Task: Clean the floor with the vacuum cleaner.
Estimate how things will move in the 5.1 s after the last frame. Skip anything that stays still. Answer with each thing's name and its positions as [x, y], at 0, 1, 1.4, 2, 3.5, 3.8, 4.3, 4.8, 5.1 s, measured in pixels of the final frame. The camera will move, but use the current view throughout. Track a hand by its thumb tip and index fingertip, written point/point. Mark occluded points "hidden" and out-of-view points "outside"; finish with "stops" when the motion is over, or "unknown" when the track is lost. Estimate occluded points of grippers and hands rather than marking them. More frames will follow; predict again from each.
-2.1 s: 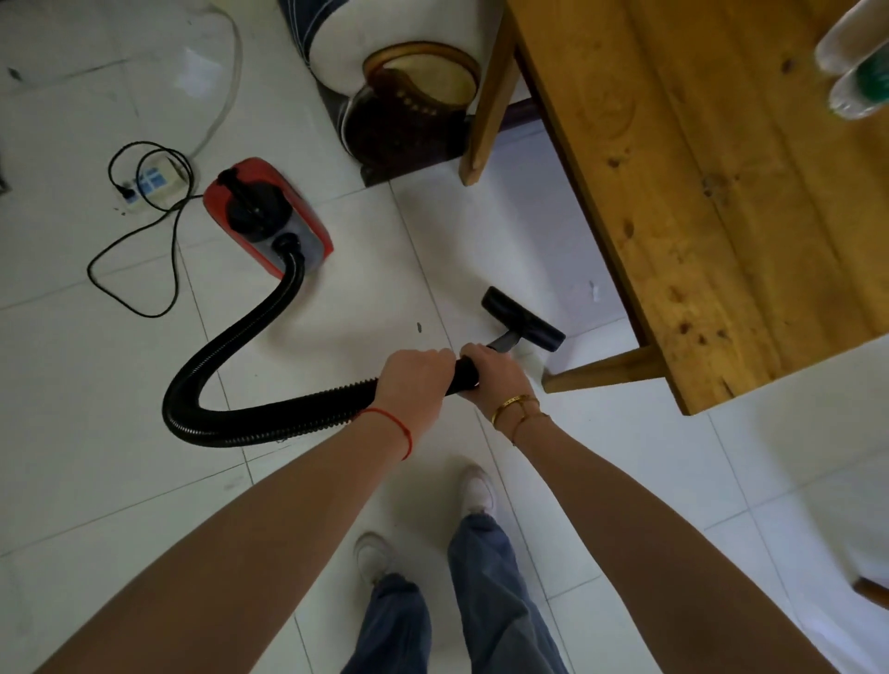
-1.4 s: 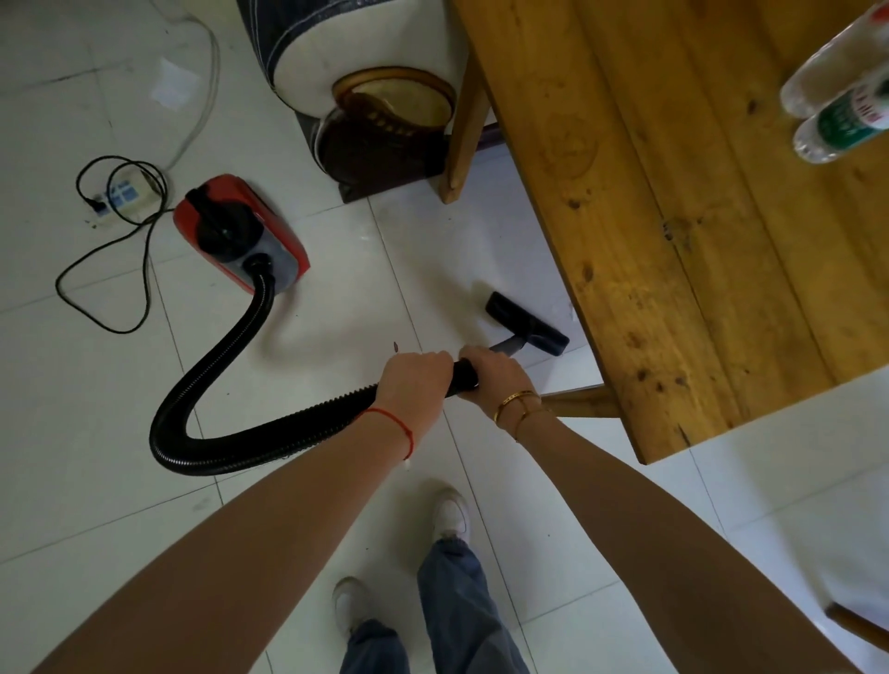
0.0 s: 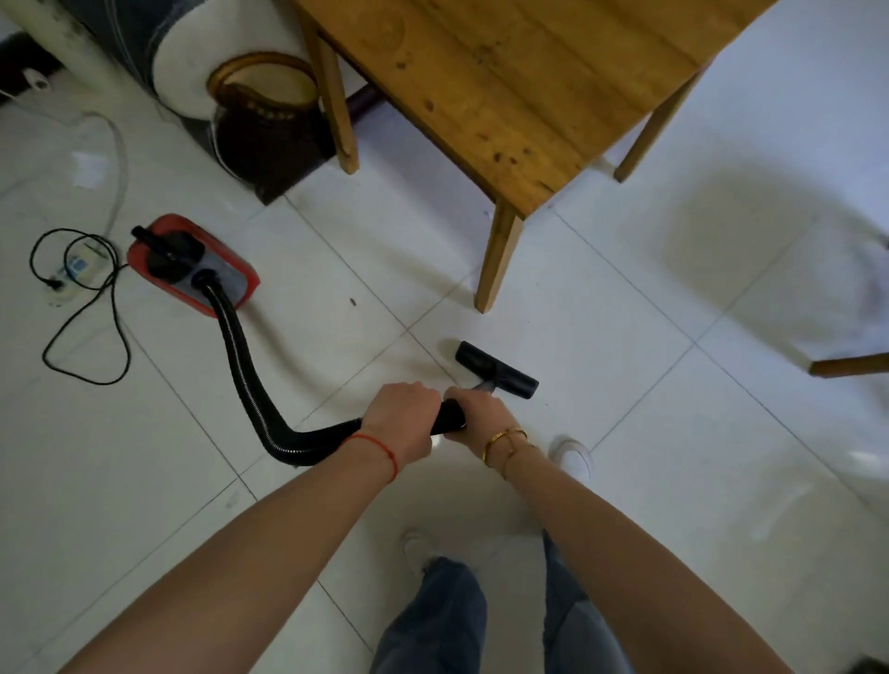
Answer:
black vacuum hose with wand and floor nozzle: [481, 391] [667, 230] [665, 236] [636, 269] [674, 210] [701, 260] [712, 243] [671, 180] [643, 163]
red and grey vacuum cleaner canister: [192, 265] [434, 225] [282, 309] [282, 309] [282, 309] [282, 309] [547, 260] [339, 341] [339, 341]
left hand: [422, 419]/[427, 406] [650, 266]/[643, 254] [635, 289]/[630, 276] [605, 323]/[597, 320] [694, 267]/[682, 266] [727, 319]/[720, 317] [755, 292]/[738, 293] [691, 236]/[677, 237] [638, 219]/[626, 220]
right hand: [451, 426]/[450, 409] [648, 275]/[642, 261] [637, 288]/[623, 274] [597, 319]/[588, 309] [667, 267]/[652, 260] [693, 314]/[675, 306] [720, 292]/[703, 285] [672, 232]/[662, 223] [626, 215]/[618, 198]

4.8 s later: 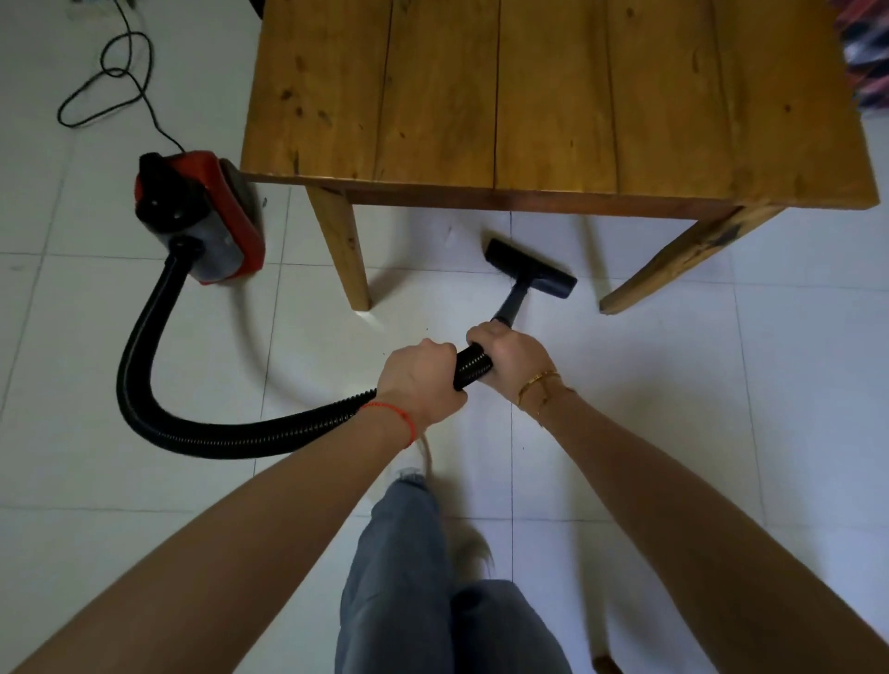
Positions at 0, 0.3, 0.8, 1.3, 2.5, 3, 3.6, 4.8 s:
black vacuum hose with wand and floor nozzle: [510, 306] [529, 274] [531, 253] [491, 277] [486, 248] [438, 268] [463, 209] [513, 290]
left hand: [453, 379]/[446, 368] [462, 323]/[453, 314] [472, 292]/[468, 279] [425, 317]/[420, 314] [440, 297]/[435, 290] [396, 330]/[390, 323] [431, 262]/[423, 251] [425, 311]/[427, 298]
right hand: [475, 366]/[477, 349] [481, 317]/[488, 293] [492, 277]/[497, 254] [442, 302]/[450, 280] [459, 277]/[458, 261] [412, 302]/[409, 291] [444, 242]/[444, 231] [449, 293]/[462, 281]

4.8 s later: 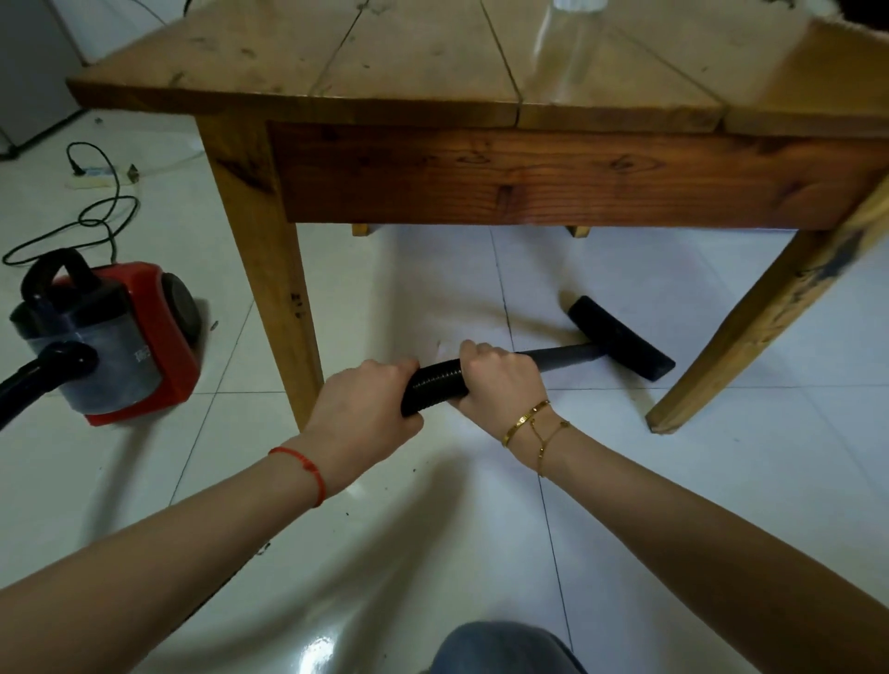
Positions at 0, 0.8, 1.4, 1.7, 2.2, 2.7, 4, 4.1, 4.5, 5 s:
black vacuum hose with wand and floor nozzle: [549, 359] [598, 308] [520, 322] [474, 379] [423, 460] [410, 377] [390, 313] [390, 299] [388, 265] [368, 313]
left hand: [411, 400]/[414, 380] [511, 343]/[506, 328] [435, 393]/[427, 377] [358, 473]/[355, 451] [240, 622]/[231, 599] [320, 490]/[312, 472] [369, 400]/[354, 390] [372, 375]/[357, 365] [374, 327]/[361, 316] [359, 403]/[343, 396]
right hand: [447, 379]/[466, 360] [540, 337]/[545, 318] [459, 375]/[461, 344] [394, 434]/[400, 402] [307, 530]/[315, 492] [354, 446]/[349, 415] [387, 375]/[378, 355] [388, 354]/[380, 338] [380, 312]/[383, 300] [373, 374]/[362, 362]

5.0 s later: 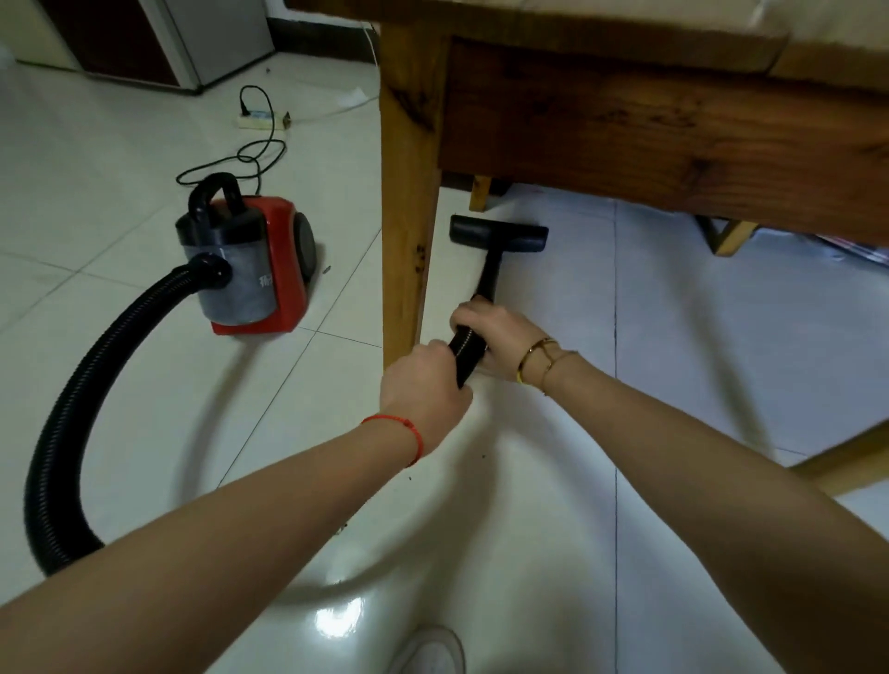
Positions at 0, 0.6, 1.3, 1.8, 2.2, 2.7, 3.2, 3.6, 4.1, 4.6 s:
black vacuum hose with wand and floor nozzle: [486, 285] [440, 387] [590, 362] [673, 311] [660, 326] [626, 386] [690, 413] [764, 372] [687, 315] [611, 320]
left hand: [458, 375]/[443, 363] [326, 539]/[311, 520] [479, 436]/[483, 416] [597, 372]/[593, 353] [563, 385]/[560, 365] [455, 408]/[457, 389] [518, 418]/[523, 403] [631, 396]/[626, 378] [593, 359]/[588, 341] [523, 394]/[517, 380]
right hand: [474, 349]/[465, 335] [369, 473]/[372, 441] [515, 412]/[521, 387] [618, 373]/[622, 331] [590, 372]/[597, 349] [487, 394]/[515, 370] [556, 412]/[580, 380] [655, 394]/[667, 369] [611, 353]/[621, 337] [540, 380]/[546, 359]

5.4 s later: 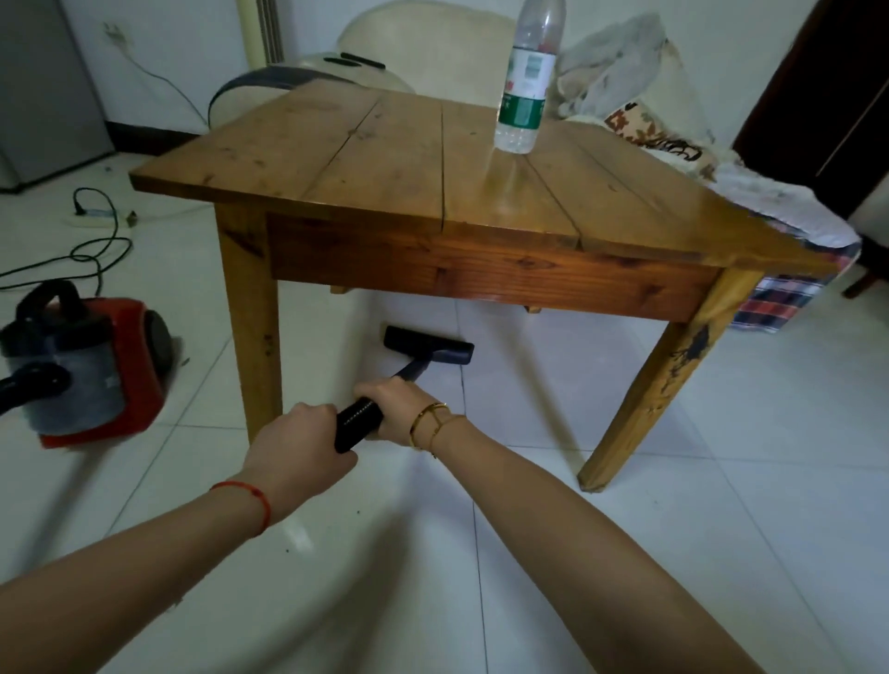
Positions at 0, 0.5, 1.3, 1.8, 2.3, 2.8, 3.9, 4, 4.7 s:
black vacuum hose with wand and floor nozzle: [408, 372] [371, 341] [341, 364] [342, 362] [328, 419] [374, 337] [348, 316] [406, 316] [554, 323]
red and grey vacuum cleaner canister: [86, 367] [86, 367] [86, 367] [86, 367] [86, 367] [86, 367] [88, 344] [92, 342] [88, 330]
left hand: [344, 443]/[335, 435] [326, 402]/[316, 395] [275, 455]/[275, 441] [204, 475]/[199, 460] [31, 641]/[53, 585] [220, 403]/[223, 393] [113, 297]/[171, 305] [218, 307]/[258, 308] [432, 316]/[442, 308]
right hand: [367, 430]/[366, 408] [349, 394]/[344, 377] [309, 441]/[307, 417] [282, 472]/[285, 444] [195, 648]/[207, 551] [294, 445]/[307, 417] [225, 421]/[247, 389] [304, 418]/[315, 389] [471, 387]/[463, 368]

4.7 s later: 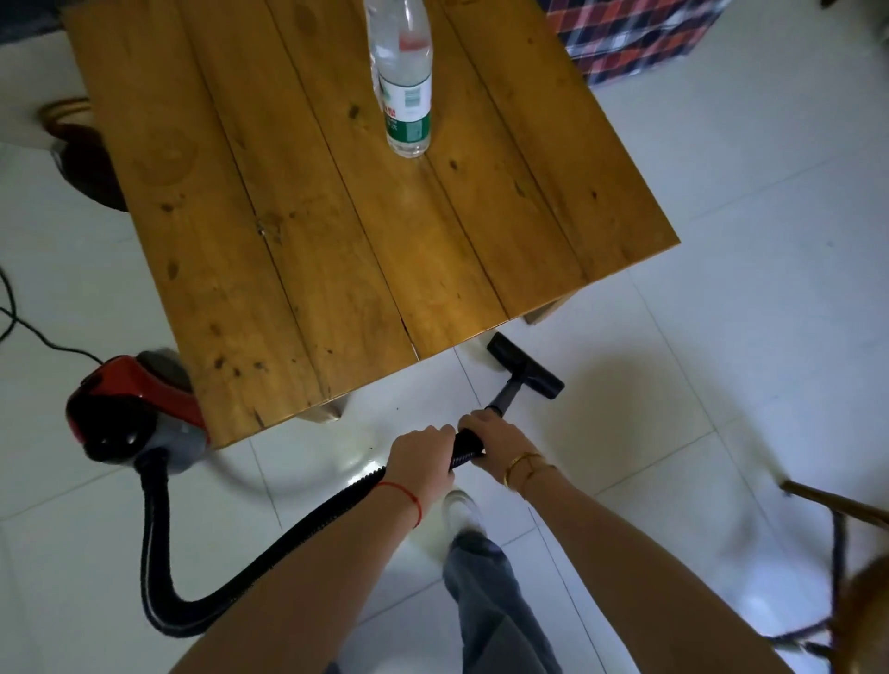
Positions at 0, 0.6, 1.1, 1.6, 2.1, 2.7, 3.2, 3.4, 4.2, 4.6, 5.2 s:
black vacuum hose with wand and floor nozzle: [504, 397] [300, 532] [283, 536] [447, 421] [508, 392] [327, 534] [112, 629] [47, 618] [43, 369] [53, 243] [14, 235]
left hand: [450, 456]/[447, 433] [206, 623]/[212, 588] [163, 621]/[178, 591] [376, 472]/[379, 454] [455, 437]/[451, 415] [230, 593]/[234, 574] outside outside outside [16, 325]/[13, 324] outside
right hand: [473, 451]/[463, 431] [259, 584]/[258, 563] [227, 593]/[232, 564] [400, 467]/[401, 443] [465, 433]/[464, 415] [277, 576]/[276, 553] [61, 670]/[71, 638] outside/[11, 641] [29, 439]/[23, 426] [55, 309]/[47, 305] [3, 299]/[3, 303]

